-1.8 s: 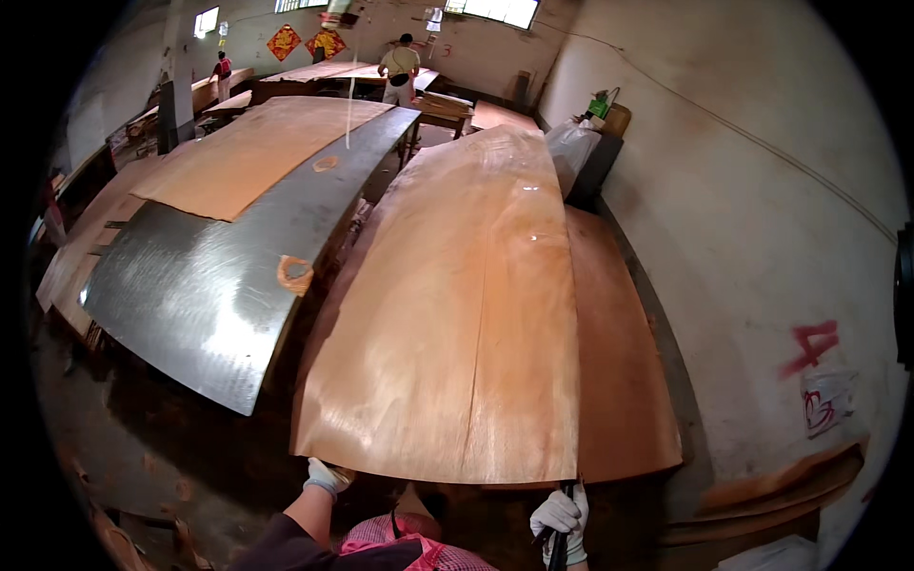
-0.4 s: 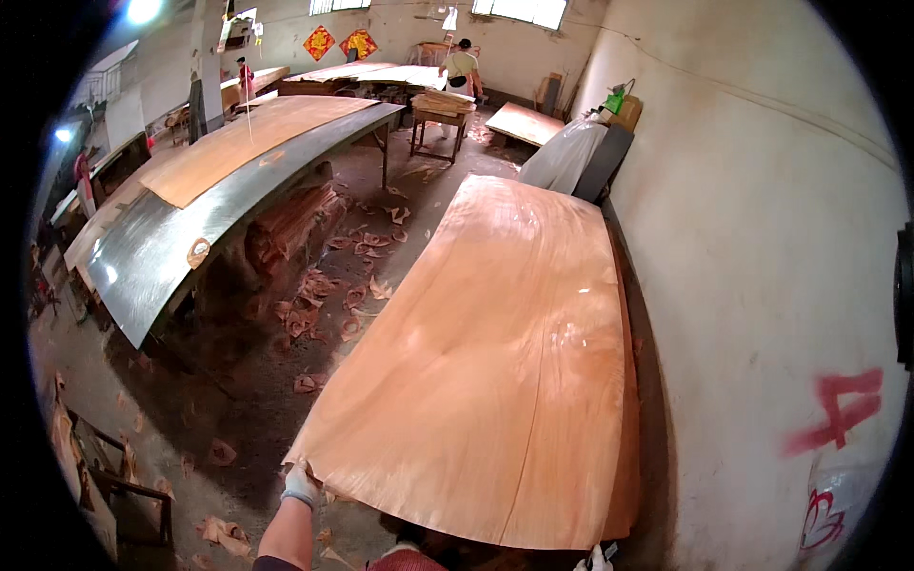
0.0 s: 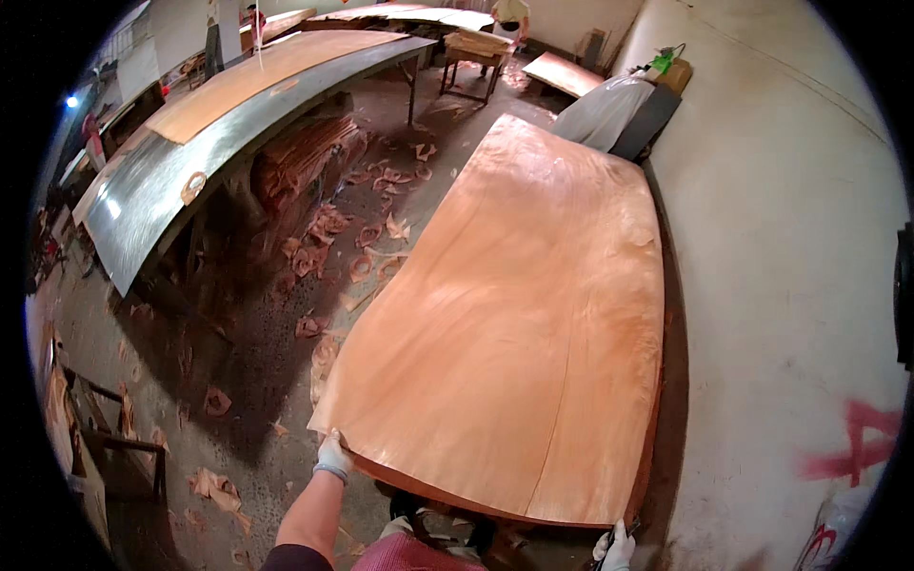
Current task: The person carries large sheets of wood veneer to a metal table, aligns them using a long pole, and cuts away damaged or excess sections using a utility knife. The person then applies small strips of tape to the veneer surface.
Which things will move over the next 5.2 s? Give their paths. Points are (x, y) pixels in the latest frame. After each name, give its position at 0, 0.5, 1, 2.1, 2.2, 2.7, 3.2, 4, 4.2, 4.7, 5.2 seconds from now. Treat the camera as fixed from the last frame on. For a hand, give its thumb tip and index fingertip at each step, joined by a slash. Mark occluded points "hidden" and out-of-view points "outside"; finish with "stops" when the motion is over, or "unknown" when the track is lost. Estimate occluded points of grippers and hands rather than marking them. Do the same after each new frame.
large veneer sheet with a split: (514, 300) (513, 337) (481, 375) (504, 342) (504, 343) (487, 372) (488, 389) (532, 342) (553, 353) (534, 353) (533, 341)
long black pole: hidden hidden hidden hidden hidden hidden hidden (565, 551) (601, 559) (594, 399) (592, 391)
left hand: (338, 427)/(343, 421) (358, 455)/(362, 451) (367, 468)/(367, 470) (352, 467)/(359, 470) (351, 467)/(358, 471) (351, 466)/(356, 469) (345, 466)/(346, 470) (452, 502)/(447, 480) (460, 502)/(447, 479) (423, 504)/(424, 482) (444, 495)/(436, 482)
right hand: (623, 519)/(609, 540) (613, 520)/(600, 539) (603, 525)/(592, 532) (583, 531)/(576, 541) (582, 534)/(576, 542) (581, 530)/(575, 535) (574, 530)/(573, 529) (559, 556)/(558, 565) (594, 565)/outside (556, 556)/(553, 562) (558, 550)/(552, 560)

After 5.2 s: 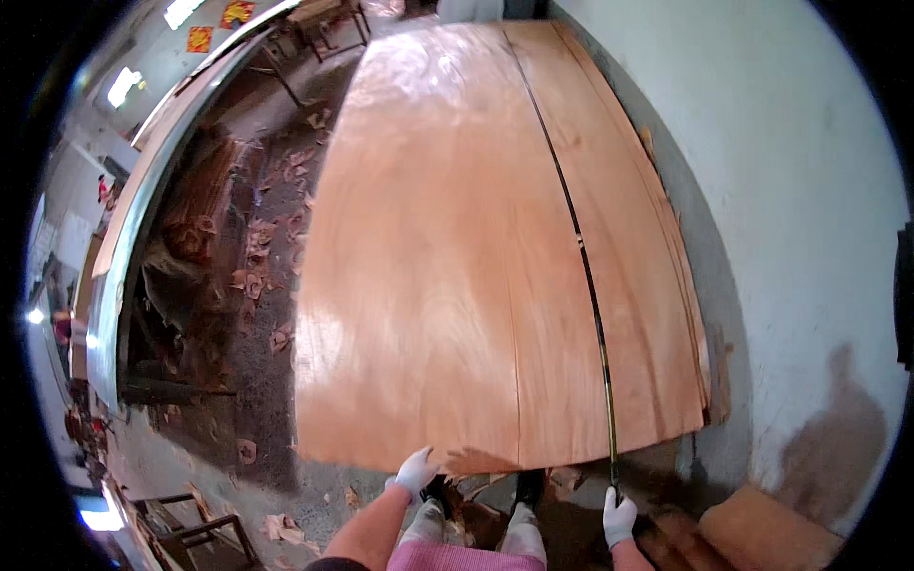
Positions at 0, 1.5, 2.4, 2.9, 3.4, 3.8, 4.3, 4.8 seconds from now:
large veneer sheet with a split: (478, 236) (162, 122) stops
long black pole: (586, 264) (206, 181) (111, 241) (102, 256) (101, 269) (97, 266) (91, 270) (101, 259)
utility knife: hidden hidden (137, 310) (126, 255) (122, 245) (119, 247) (98, 221) (169, 222)
large veneer sheet with a dark knot: hidden (136, 182) (136, 182) (136, 182) (131, 188) (131, 186) (118, 177) (134, 203)
left hand: (444, 463)/(437, 448) (211, 493)/(218, 496) (126, 383)/(130, 393) (117, 350)/(122, 356) (125, 350)/(130, 355) (119, 343)/(122, 346) (120, 359)/(124, 364) (117, 358)/(121, 365)
right hand: (612, 491)/(610, 504) (190, 360)/(196, 374) (132, 314)/(138, 311) (125, 255)/(130, 254) (122, 253)/(122, 244) (115, 254)/(119, 256) (94, 232)/(96, 233) (167, 226)/(170, 225)

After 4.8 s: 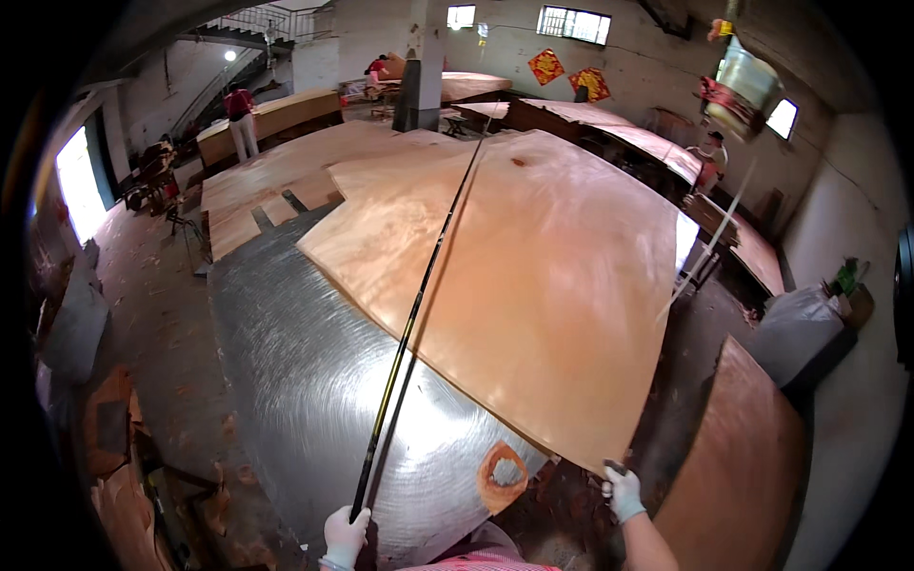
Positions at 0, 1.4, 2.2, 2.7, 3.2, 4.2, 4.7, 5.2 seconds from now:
long black pole: (424, 285) (326, 514) (537, 287) stops
utility knife: (614, 468) hidden hidden outside outside (681, 481) (692, 373) (624, 295)
large veneer sheet with a dark knot: (521, 271) (593, 259) stops
small veneer piece with curved cutouts: (126, 521) (126, 521) (125, 525) (132, 514) (248, 515) (518, 311) (540, 298) (536, 298)
left hand: (368, 511)/(367, 521) outside/(257, 566) (127, 551)/(132, 554) unknown
right hand: (608, 469)/(607, 464) outside outside outside outside (671, 481)/(669, 477) (685, 378)/(680, 376) (621, 294)/(615, 303)

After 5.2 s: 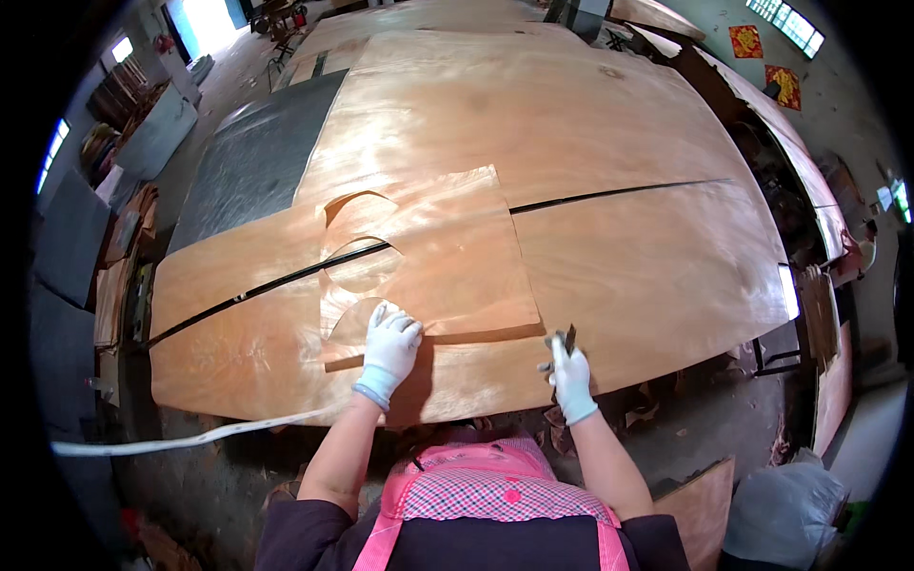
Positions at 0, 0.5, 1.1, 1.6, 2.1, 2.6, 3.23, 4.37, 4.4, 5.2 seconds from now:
utility knife: (570, 341) (533, 278) (517, 284) (429, 317) (534, 279) (421, 309) (495, 288) (510, 144) (512, 137) (616, 95)
small veneer piece with curved cutouts: (436, 264) (433, 259) (427, 267) (425, 253) (425, 253) (425, 253) (425, 253) (437, 192) (439, 184) (583, 76)
left hand: (420, 335)/(422, 329) (397, 326)/(389, 306) (431, 327)/(409, 310) (418, 326)/(403, 305) (438, 318)/(399, 305) (440, 320)/(394, 305) (452, 312)/(442, 289) (440, 329)/(426, 299) stops
right hand: (559, 337)/(553, 340) (519, 286)/(531, 300) (512, 299)/(509, 292) (449, 335)/(434, 310) (549, 268)/(528, 282) (442, 284)/(421, 306) (524, 311)/(498, 276) (503, 149)/(507, 157) (506, 141)/(511, 149) (601, 95)/(602, 104)

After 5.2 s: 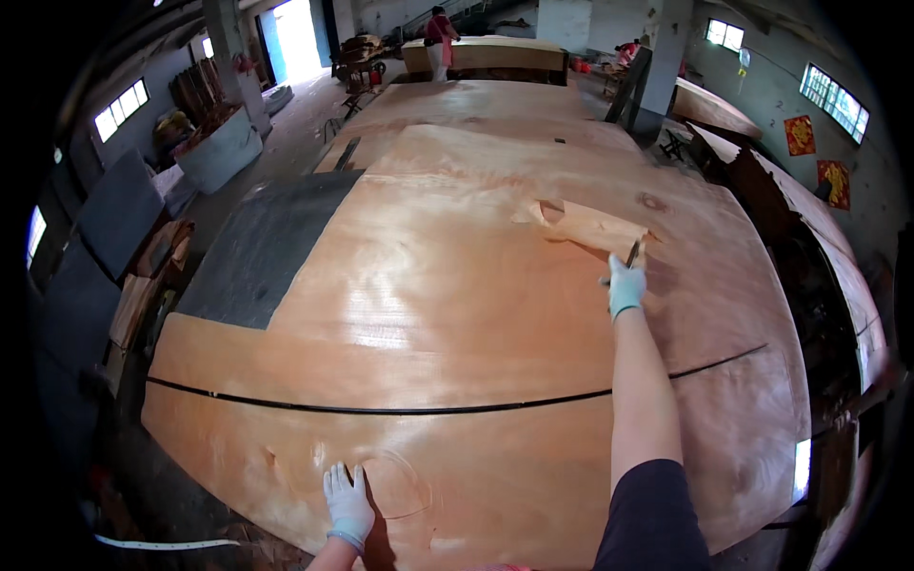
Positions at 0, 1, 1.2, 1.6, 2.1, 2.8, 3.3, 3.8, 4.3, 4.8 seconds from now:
utility knife: (633, 256) (405, 488) (413, 495) (252, 500) (268, 553) outside (351, 563) (381, 486) (396, 487) (391, 482)
long white perforated tape strip: (169, 545) (169, 545) (169, 545) (169, 545) (126, 401) (123, 409) (170, 556) stops
thin veneer offcut: hidden (352, 545) (324, 566) outside hidden hidden hidden hidden hidden hidden
short white tape piece: hidden hidden hidden hidden hidden hidden (328, 559) (320, 533) (338, 483) (345, 487)
left hand: (362, 496)/(354, 467) (307, 556)/(305, 544) outside outside/(266, 566) outside/(261, 563) (313, 568)/(313, 563) (310, 549)/(335, 547) (325, 550)/(335, 549) (340, 500)/(350, 498) (346, 496)/(354, 504)
right hand: (613, 256)/(614, 266) (407, 492)/(397, 484) (403, 499)/(396, 491) (250, 509)/(233, 484) (251, 550)/(257, 543) outside outside/(340, 559) (384, 492)/(372, 473) (382, 500)/(364, 482) (378, 498)/(352, 476)

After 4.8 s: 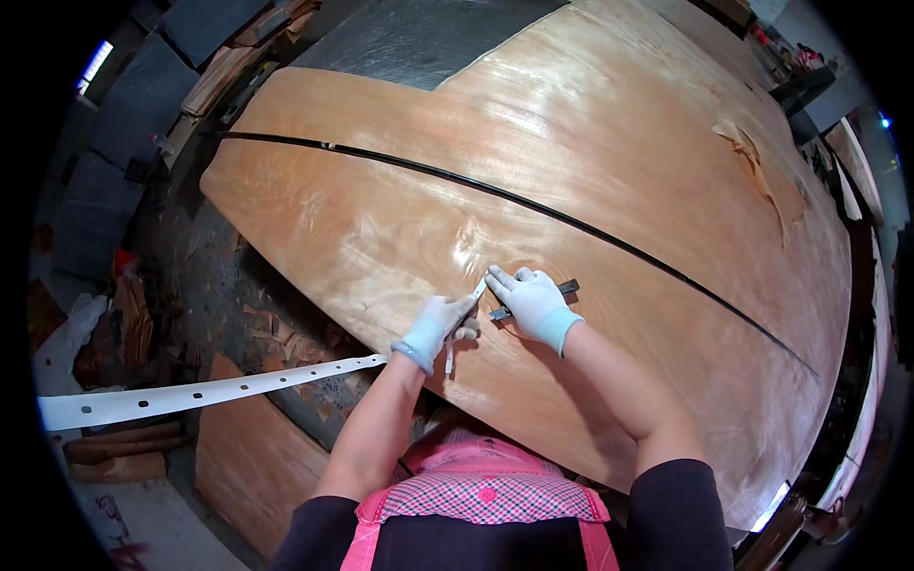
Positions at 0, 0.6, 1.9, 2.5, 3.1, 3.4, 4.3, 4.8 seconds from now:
utility knife: (534, 300) (530, 315) (571, 325) (549, 371) (542, 385) (577, 370) (424, 403) (264, 381)
short white tape piece: hidden (457, 279) (553, 276) stops
short white tape piece: hidden hidden (504, 285) (510, 332) stops
short white tape piece: hidden hidden hidden hidden (538, 334) (576, 337) (552, 350) (552, 350)
left hand: (472, 301)/(476, 312) (449, 294)/(453, 299) (495, 299)/(495, 307) (501, 343)/(487, 363) (522, 339)/(524, 343) (560, 338)/(561, 351) (367, 436)/(362, 445) (276, 410)/(280, 410)
right hand: (509, 313)/(491, 278) (527, 321)/(506, 291) (558, 327)/(545, 297) (531, 370)/(510, 336) (538, 391)/(525, 364) (584, 373)/(573, 344) (430, 406)/(407, 386) (269, 383)/(251, 374)

